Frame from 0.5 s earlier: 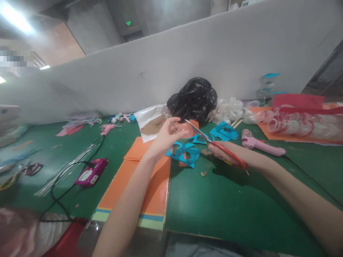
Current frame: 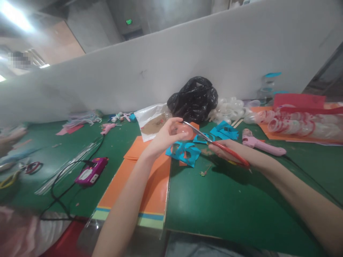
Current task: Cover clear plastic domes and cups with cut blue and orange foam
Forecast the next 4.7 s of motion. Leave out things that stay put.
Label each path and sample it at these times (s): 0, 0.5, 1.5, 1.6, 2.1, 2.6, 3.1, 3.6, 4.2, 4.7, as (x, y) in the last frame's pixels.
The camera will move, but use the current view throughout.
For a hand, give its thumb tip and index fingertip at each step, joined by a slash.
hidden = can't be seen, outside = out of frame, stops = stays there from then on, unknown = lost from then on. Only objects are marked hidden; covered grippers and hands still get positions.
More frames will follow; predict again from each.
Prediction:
red and yellow handled scissors: (211, 142) (211, 142) (212, 155) stops
clear dome with orange foam: (185, 131) (185, 135) (200, 139) (201, 139) (200, 142) (200, 142) (201, 140) (201, 142) (201, 140) (199, 167)
left hand: (189, 133)/(183, 121) (190, 136)/(183, 121) (201, 139)/(195, 128) (198, 137)/(195, 128) (196, 137)/(191, 136) (195, 138)/(184, 139) (196, 137)/(195, 137) (196, 137)/(194, 141) (193, 135)/(194, 137) (204, 152)/(205, 145)

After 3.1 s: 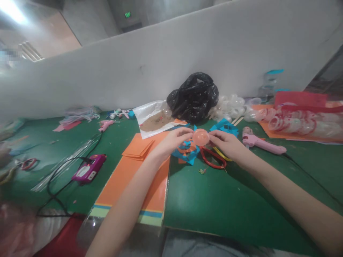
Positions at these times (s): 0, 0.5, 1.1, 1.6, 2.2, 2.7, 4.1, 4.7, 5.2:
clear dome with orange foam: (201, 138) (201, 139) (201, 138) (198, 165) (199, 153) (205, 124) hidden (207, 121) (205, 158)
clear plastic cup: hidden hidden hidden hidden hidden hidden hidden (227, 104) (230, 140)
left hand: (196, 134)/(195, 135) (196, 135)/(194, 139) (192, 133)/(194, 135) (203, 150)/(205, 142) (189, 133)/(189, 131) (185, 133)/(186, 131) (205, 125)/(206, 123) (208, 123)/(207, 121) (214, 164)/(213, 156)
right hand: (204, 135)/(205, 140) (205, 136)/(207, 142) (205, 135)/(207, 140) (206, 139)/(205, 144) (197, 157)/(197, 151) (203, 125)/(209, 125) (227, 112)/(229, 111) (227, 103)/(227, 107) (221, 135)/(221, 141)

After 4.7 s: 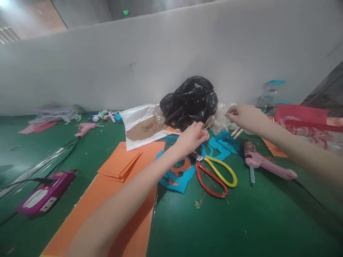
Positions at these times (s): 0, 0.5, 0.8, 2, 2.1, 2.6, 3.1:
clear dome with orange foam: (205, 133) (204, 188) (201, 195) (194, 200) stops
clear plastic cup: (227, 114) (235, 164) (216, 185) (187, 175) (185, 170) (179, 165) (163, 149)
left hand: (206, 136)/(205, 133) (215, 197)/(213, 183) (206, 205)/(206, 189) (197, 188)/(192, 165) (193, 183)/(188, 162) (187, 172)/(181, 154) (170, 155)/(161, 138)
right hand: (227, 114)/(227, 117) (226, 160)/(223, 162) (209, 177)/(204, 181) (244, 159)/(235, 149) (256, 160)/(250, 153) (261, 160)/(258, 156) (243, 177)/(248, 185)

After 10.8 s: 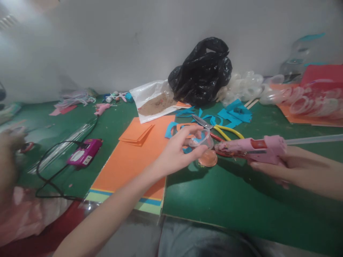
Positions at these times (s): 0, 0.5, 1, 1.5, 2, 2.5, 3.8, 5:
clear plastic cup: (200, 139) (200, 140) (201, 140) (201, 140) (201, 140) (197, 136) (210, 141) (210, 144)
large pink hot glue gun: hidden hidden (266, 150) (267, 149) (279, 144) (294, 137) (301, 111) (299, 112)
left hand: (207, 147)/(205, 131) (208, 148)/(205, 132) (208, 149)/(205, 132) (208, 148)/(205, 131) (209, 147)/(205, 131) (205, 146)/(202, 129) (215, 152)/(212, 132) (212, 154)/(215, 135)

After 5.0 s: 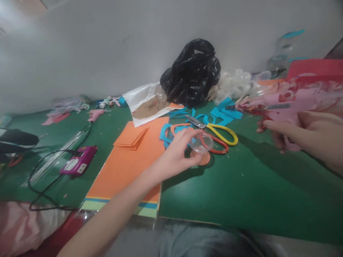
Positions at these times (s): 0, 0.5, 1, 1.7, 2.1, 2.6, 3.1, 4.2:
clear plastic cup: (202, 144) (201, 144) (201, 144) (202, 144) (200, 148) (201, 151) stops
large pink hot glue gun: (283, 107) hidden hidden (265, 121) stops
left hand: (204, 153)/(206, 134) (203, 155)/(205, 134) (204, 154)/(204, 133) (204, 160)/(197, 128) (201, 160)/(195, 137) (201, 164)/(197, 137) (204, 161)/(204, 144) (204, 165)/(201, 137)

